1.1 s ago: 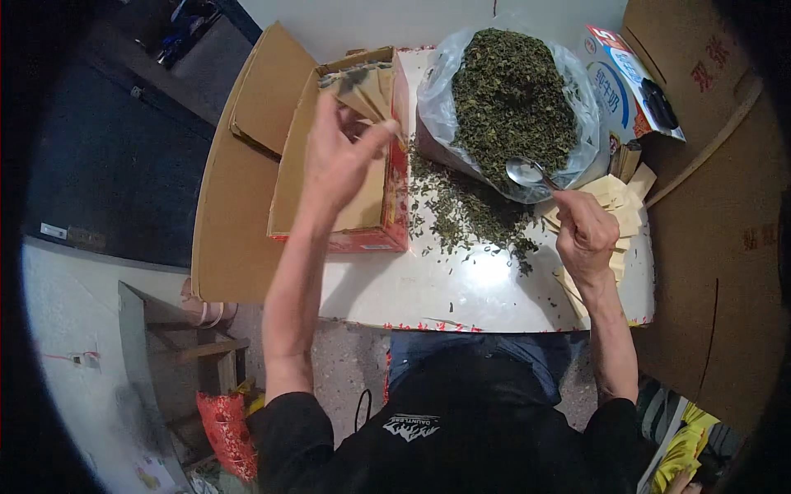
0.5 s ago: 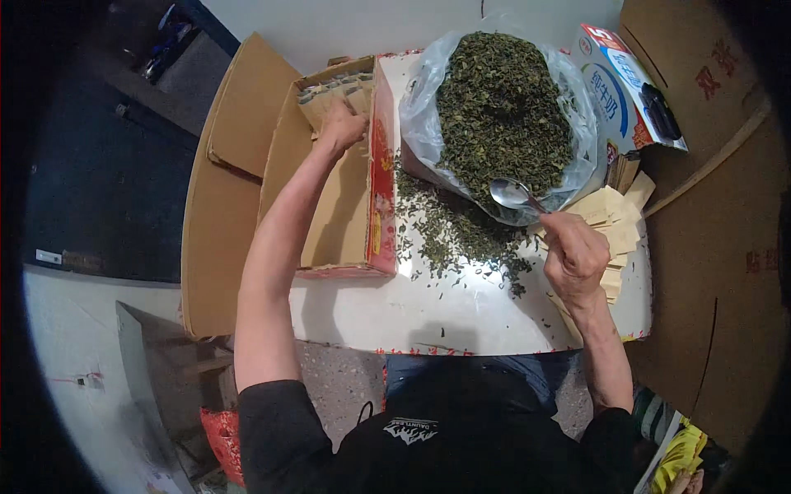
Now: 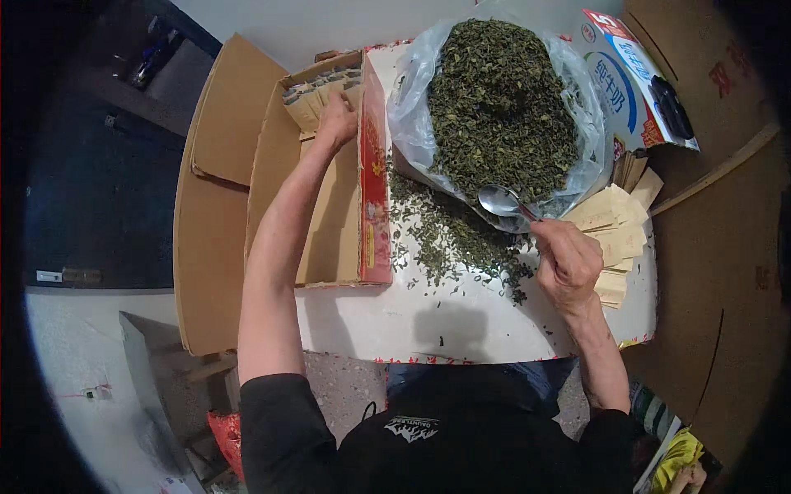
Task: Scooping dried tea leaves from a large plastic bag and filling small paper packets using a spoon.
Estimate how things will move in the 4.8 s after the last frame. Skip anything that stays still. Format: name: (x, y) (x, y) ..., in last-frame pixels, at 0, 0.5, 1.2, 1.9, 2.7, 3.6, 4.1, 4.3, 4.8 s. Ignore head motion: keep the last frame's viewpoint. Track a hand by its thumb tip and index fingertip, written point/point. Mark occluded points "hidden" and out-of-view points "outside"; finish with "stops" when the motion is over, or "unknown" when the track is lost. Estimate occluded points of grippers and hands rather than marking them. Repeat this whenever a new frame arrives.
metal spoon: (504, 203) (496, 202) (536, 191) (572, 189) (558, 188) (525, 183) (522, 173) (525, 170) (517, 187)
small kraft paper packet: hidden hidden hidden (562, 230) (558, 259) (474, 235) (469, 223) (469, 218) (469, 206)
left hand: (365, 105)/(344, 100) (366, 109)/(343, 97) (455, 202)/(460, 185) (539, 241)/(548, 230) (545, 266)/(553, 238) (478, 262)/(462, 223) (474, 248)/(457, 212) (475, 241)/(457, 206) (475, 228)/(454, 195)
right hand: (549, 239)/(538, 226) (544, 241)/(534, 225) (559, 213)/(558, 206) (599, 214)/(598, 204) (587, 207)/(585, 199) (543, 192)/(533, 182) (539, 178)/(534, 170) (547, 180)/(541, 173) (553, 198)/(544, 192)

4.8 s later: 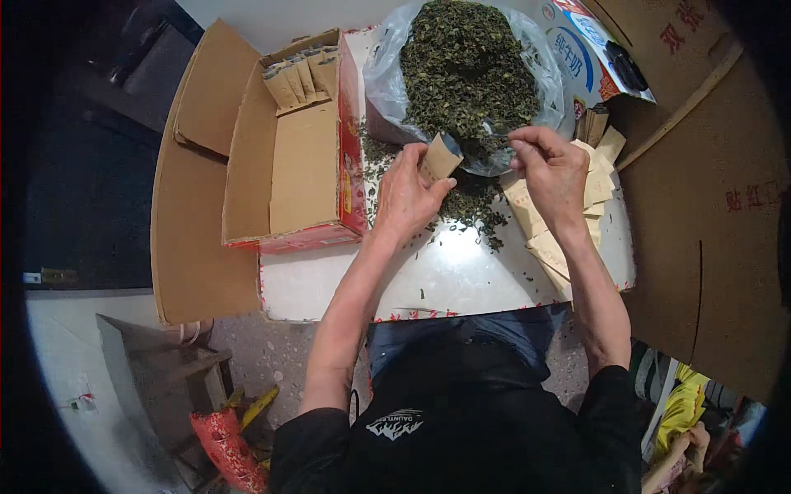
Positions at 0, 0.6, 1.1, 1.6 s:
metal spoon: (484, 132) (472, 153) (470, 154) (485, 137)
right hand: (519, 140)/(510, 136) (507, 169)/(493, 161) (499, 183)/(486, 167) (521, 168)/(508, 156)

